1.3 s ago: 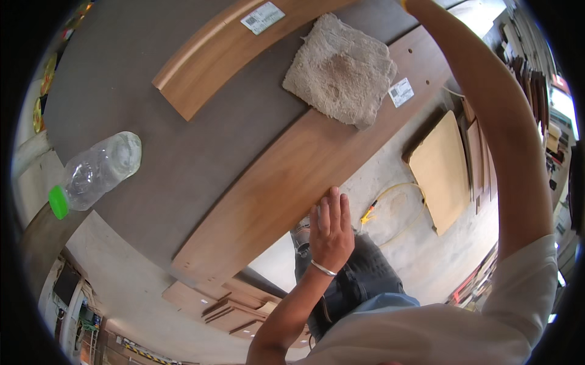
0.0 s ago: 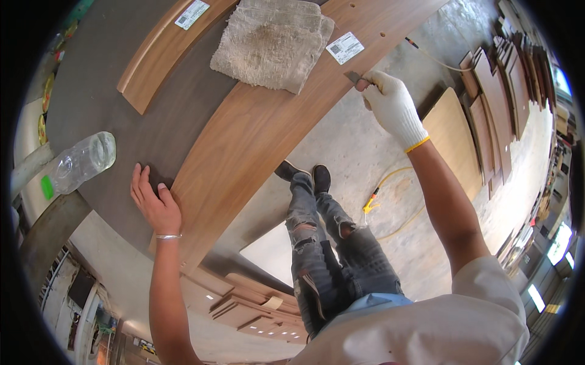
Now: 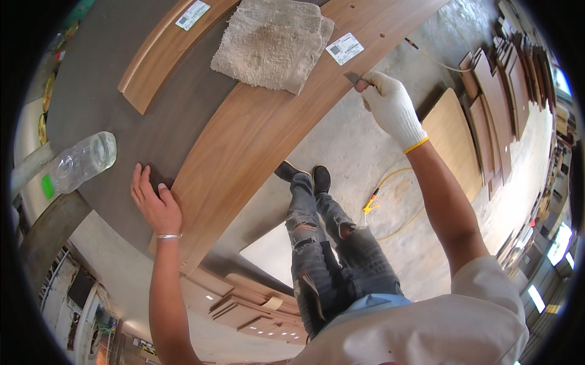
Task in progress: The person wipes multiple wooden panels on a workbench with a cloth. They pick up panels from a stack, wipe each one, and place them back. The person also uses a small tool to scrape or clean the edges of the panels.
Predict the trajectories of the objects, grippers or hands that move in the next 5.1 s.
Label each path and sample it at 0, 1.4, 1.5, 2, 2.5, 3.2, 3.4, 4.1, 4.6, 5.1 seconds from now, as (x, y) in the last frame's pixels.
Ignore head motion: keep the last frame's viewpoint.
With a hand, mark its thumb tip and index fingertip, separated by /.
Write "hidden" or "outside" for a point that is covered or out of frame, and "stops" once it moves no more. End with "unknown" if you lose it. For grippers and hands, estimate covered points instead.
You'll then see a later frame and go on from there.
small metal scraper blade: (355, 79) (416, 28) (416, 26) (388, 47) (419, 21) (367, 66) (345, 82) (313, 113) (287, 148) (310, 130)
left hand: (158, 185)/(147, 166) (159, 184)/(148, 164) (159, 185)/(148, 165) (159, 186)/(147, 165) (160, 185)/(148, 165) (160, 183)/(149, 163) (158, 186)/(146, 167) (159, 181)/(148, 163) (164, 181)/(151, 163) (168, 175)/(156, 158)
right hand: (362, 86)/(360, 88) (417, 35)/(412, 35) (417, 31)/(412, 32) (394, 55)/(389, 52) (419, 27)/(413, 26) (376, 75)/(372, 71) (356, 89)/(351, 84) (328, 117)/(328, 111) (297, 157)/(297, 153) (314, 143)/(313, 136)

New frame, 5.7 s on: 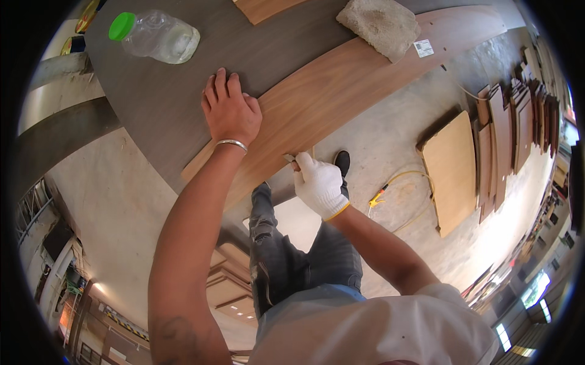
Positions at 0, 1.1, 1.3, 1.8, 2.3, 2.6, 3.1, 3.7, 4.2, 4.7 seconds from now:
small metal scraper blade: (292, 159) (292, 157) (280, 166) (294, 168) (307, 170) (324, 134) (252, 229) (392, 157) (417, 128) (438, 92)
left hand: (242, 94)/(234, 74) (245, 91)/(236, 74) (246, 90)/(236, 74) (251, 89)/(240, 75) (246, 88)/(235, 73) (243, 90)/(235, 73) (235, 92)/(229, 74) (217, 103)/(207, 81) (195, 119)/(174, 107) (472, 50)/(480, 35)
right hand: (298, 168)/(301, 164) (297, 168)/(300, 165) (282, 178)/(287, 175) (241, 238)/(242, 233) (309, 180)/(308, 176) (324, 145)/(324, 142) (258, 228)/(261, 225) (392, 162)/(389, 158) (419, 133)/(413, 128) (442, 95)/(434, 92)

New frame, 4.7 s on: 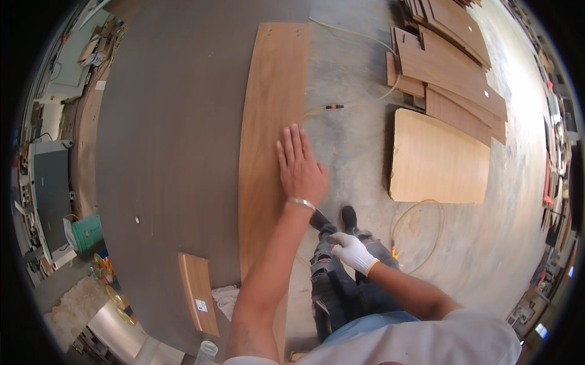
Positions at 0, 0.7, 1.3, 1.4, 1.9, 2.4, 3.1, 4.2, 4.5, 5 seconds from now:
small metal scraper blade: (332, 240) (328, 65) (307, 32) (306, 31) (306, 43) (309, 54) (301, 126) (303, 162) (311, 116) (301, 168)
left hand: (316, 164)/(301, 130) (299, 154)/(305, 140) (289, 154)/(271, 132) (289, 153)/(272, 132) (292, 152)/(274, 132) (293, 150)/(275, 131) (293, 146)/(276, 126) (263, 309)/(243, 303) stops
right hand: (335, 246)/(331, 237) (334, 70)/(329, 72) (315, 30)/(312, 32) (314, 30)/(312, 32) (317, 43)/(314, 44) (316, 56)/(316, 56) (311, 128)/(311, 123) (314, 164)/(316, 160) (319, 121)/(319, 118) (310, 169)/(311, 165)

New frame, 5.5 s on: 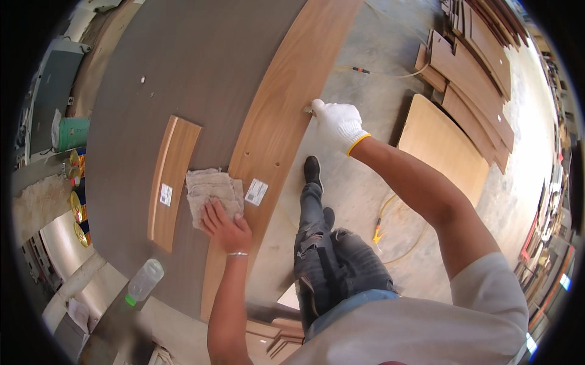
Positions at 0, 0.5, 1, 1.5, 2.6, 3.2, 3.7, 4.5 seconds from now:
small metal scraper blade: (309, 109) (294, 147) (278, 195) (295, 163) (295, 147) (284, 183) (267, 226) hidden
left hand: (236, 213)/(214, 198) (238, 208)/(216, 194) (241, 203)/(219, 189) (242, 202)/(220, 188) (239, 206)/(217, 192) (241, 204)/(219, 190) (243, 201)/(220, 187) (240, 198)/(219, 183)
right hand: (319, 116)/(322, 112) (305, 158)/(306, 151) (286, 209)/(287, 202) (300, 173)/(298, 166) (305, 155)/(307, 151) (292, 193)/(295, 187) (277, 237)/(276, 230) (259, 287)/(256, 281)

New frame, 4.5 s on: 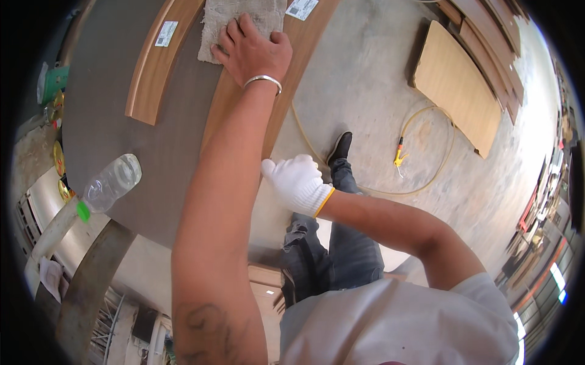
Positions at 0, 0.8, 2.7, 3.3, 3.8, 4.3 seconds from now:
small metal scraper blade: hidden (336, 159) (144, 145) stops
beige wiping cloth: (239, 23) (242, 17) (239, 109) (238, 149) (254, 158) (244, 98)
left hand: (272, 31)/(245, 14) (256, 30)/(241, 16) (220, 151)/(191, 137) (206, 147)/(210, 147) (216, 148)/(220, 149) (129, 182)/(115, 200)
right hand: (282, 182)/(278, 172) (339, 169)/(337, 160) (259, 100)/(254, 96) (267, 160)/(260, 139) (280, 164)/(272, 143) (293, 100)/(266, 83)

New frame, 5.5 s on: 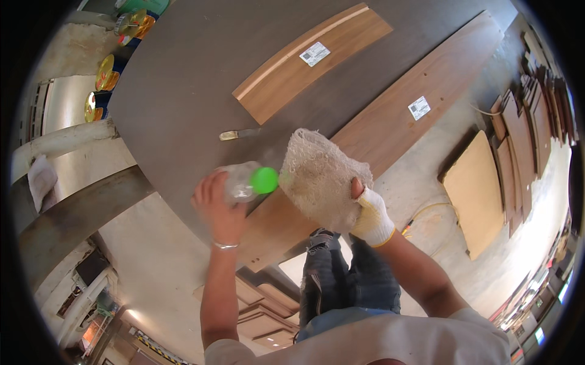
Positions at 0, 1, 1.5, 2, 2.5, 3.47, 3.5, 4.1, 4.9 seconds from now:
beige wiping cloth: (322, 180) (272, 261) (269, 266) (421, 150) (389, 164) (376, 173) (375, 176) (459, 76) (493, 36)
clear plastic bottle with green cap: (239, 182) (202, 197) stops
left hand: (238, 191)/(223, 171) (250, 204)/(224, 188) (260, 207)/(230, 185) (255, 216)/(229, 192) (246, 225)/(224, 203) (336, 241)/(335, 215) (337, 237)/(339, 211) (367, 180)/(377, 158) (385, 197)/(380, 158)
right hand: (360, 180)/(335, 170) (285, 264)/(272, 259) (279, 271)/(263, 265) (413, 174)/(407, 154) (389, 185)/(390, 162) (372, 197)/(377, 170) (372, 198)/(375, 172) (454, 91)/(462, 71) (489, 45)/(499, 41)

